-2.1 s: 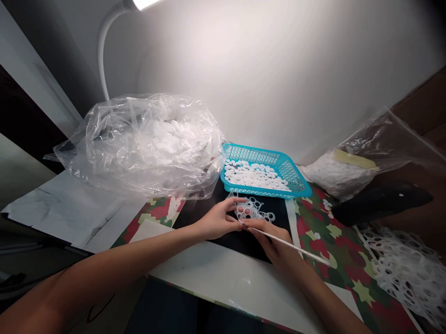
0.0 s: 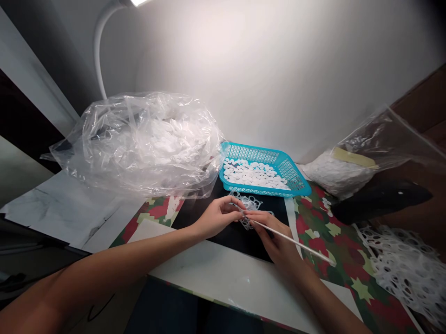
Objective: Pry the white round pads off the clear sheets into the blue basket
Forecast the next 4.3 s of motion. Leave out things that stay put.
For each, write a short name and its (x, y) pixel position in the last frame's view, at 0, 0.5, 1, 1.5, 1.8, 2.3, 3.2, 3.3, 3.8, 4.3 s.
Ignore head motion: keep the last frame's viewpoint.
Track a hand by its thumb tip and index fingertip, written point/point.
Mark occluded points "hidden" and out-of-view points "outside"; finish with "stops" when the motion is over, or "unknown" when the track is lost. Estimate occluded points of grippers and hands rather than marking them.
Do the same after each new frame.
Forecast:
white craft knife: (291, 240) (291, 240) (288, 235) (287, 250) (295, 230) (287, 247) (340, 217) (332, 215) (301, 236) (301, 233)
left hand: (246, 214)/(244, 210) (245, 218)/(247, 211) (247, 219)/(247, 210) (246, 219)/(248, 208) (247, 216)/(241, 208) (245, 217)/(245, 222) (242, 217)/(239, 222) (244, 217)/(242, 222) (250, 217)/(248, 220) (248, 214)/(246, 218)
right hand: (255, 225)/(245, 220) (255, 226)/(244, 220) (254, 225)/(244, 220) (253, 227)/(241, 219) (259, 220)/(248, 213) (256, 225)/(243, 218) (293, 200)/(289, 199) (290, 202)/(285, 200) (260, 223)/(251, 215) (261, 222)/(252, 214)

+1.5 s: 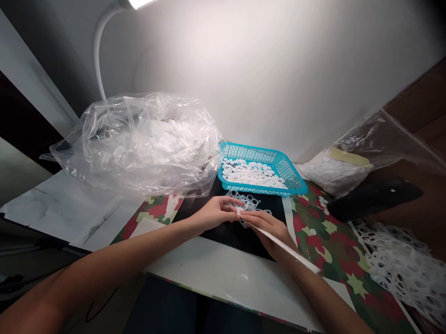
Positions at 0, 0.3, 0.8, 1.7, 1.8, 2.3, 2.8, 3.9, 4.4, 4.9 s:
white craft knife: (283, 246) (291, 227) (283, 244) (334, 214) (326, 212) (297, 232) (297, 229) (326, 186) (324, 180) (324, 178)
left hand: (244, 217)/(246, 206) (245, 214)/(239, 206) (243, 215)/(243, 221) (240, 215)/(237, 220) (242, 216)/(240, 220) (247, 215)/(246, 218) (246, 212)/(244, 216) (237, 204)/(233, 208) (237, 201)/(234, 207) (234, 197)/(231, 204)
right hand: (251, 224)/(239, 217) (257, 218)/(246, 211) (253, 222)/(241, 216) (290, 198)/(285, 197) (287, 200)/(282, 198) (258, 221)/(249, 213) (258, 220)/(249, 212) (293, 176)/(288, 174) (288, 175)/(284, 174) (285, 175)/(280, 176)

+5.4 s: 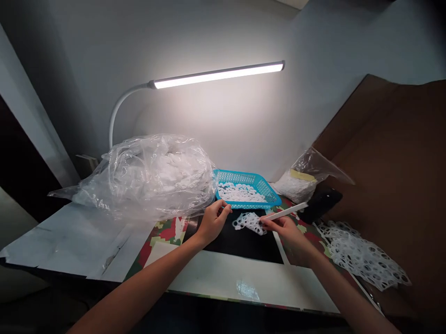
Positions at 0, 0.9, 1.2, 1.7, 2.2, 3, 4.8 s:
white craft knife: (284, 212) (299, 216) (305, 217) (250, 228) (253, 226) (253, 226) (260, 221)
small clear sheet with empty holes: (249, 223) (369, 249) hidden hidden hidden hidden hidden
left hand: (230, 205)/(230, 214) (236, 213)/(233, 221) (238, 220)/(235, 227) (205, 175)/(206, 176) (171, 176)/(168, 173) (169, 162)/(167, 158) (201, 99)/(193, 86)

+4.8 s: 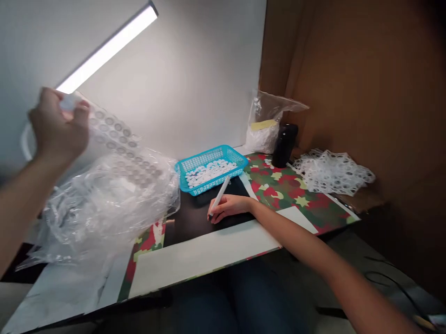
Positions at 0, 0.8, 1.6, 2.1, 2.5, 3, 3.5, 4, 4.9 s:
white craft knife: (220, 196) (218, 197) (217, 198) (216, 198) (219, 196) (226, 184) (226, 190) (222, 197) (227, 186)
long clear sheet of white round pads: (115, 141) (126, 177) (120, 173) (147, 175) (182, 179) (195, 203) (185, 211) (193, 224) (201, 212)
left hand: (79, 109)/(59, 98) (124, 172)/(115, 171) (114, 163)/(112, 162) unknown
right hand: (213, 212)/(211, 214) (211, 213)/(210, 216) (210, 213)/(210, 216) (210, 213)/(210, 217) (213, 211)/(211, 213) (216, 197)/(211, 199) (219, 204)/(217, 208) (219, 216)/(215, 219) (219, 195)/(214, 199)

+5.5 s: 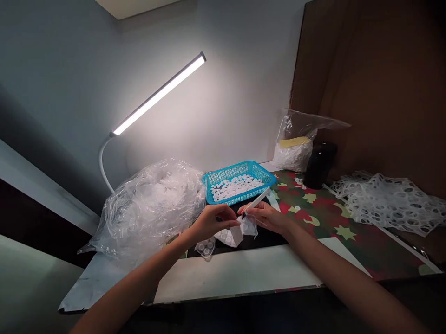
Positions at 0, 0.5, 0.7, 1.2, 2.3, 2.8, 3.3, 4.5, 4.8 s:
white craft knife: (256, 201) (257, 201) (261, 200) (261, 204) (286, 229) (258, 200) (259, 198) (273, 202) (273, 195)
long clear sheet of white round pads: (229, 235) (231, 233) (230, 230) (225, 213) (236, 171) (247, 269) (252, 278) (243, 253) (246, 254)
left hand: (240, 224)/(235, 221) (240, 229)/(238, 217) (240, 219)/(234, 218) (225, 181)/(218, 183) (225, 161)/(227, 165) outside (259, 304)/(263, 287) (256, 283)/(259, 246) (257, 300)/(267, 260)
right hand: (247, 210)/(241, 213) (246, 215)/(239, 216) (250, 211)/(243, 212) (253, 214)/(249, 218) (272, 183)/(270, 184) (245, 206)/(242, 208) (244, 203)/(241, 204) (250, 200)/(248, 202) (251, 197)/(251, 201)

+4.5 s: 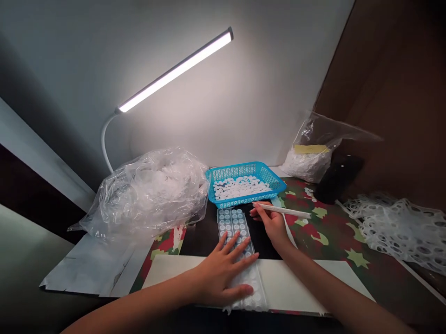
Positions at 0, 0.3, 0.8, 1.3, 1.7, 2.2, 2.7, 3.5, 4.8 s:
white craft knife: (282, 211) (283, 203) (264, 213) (258, 223) (257, 228) (262, 218) (257, 222) (262, 218) (261, 227)
left hand: (253, 298)/(260, 256) (252, 317)/(268, 275) (259, 254)/(262, 235) (262, 279)/(271, 242) (262, 279)/(272, 242) (264, 279)/(272, 243) (261, 270)/(267, 251) (229, 216)/(227, 218) (234, 223)/(235, 212)
right hand: (256, 205)/(253, 206) (257, 202)/(256, 205) (243, 215)/(239, 215) (238, 224)/(231, 222) (236, 225)/(230, 226) (242, 213)/(236, 215) (238, 221)/(233, 223) (239, 219)/(235, 218) (239, 226)/(233, 224)

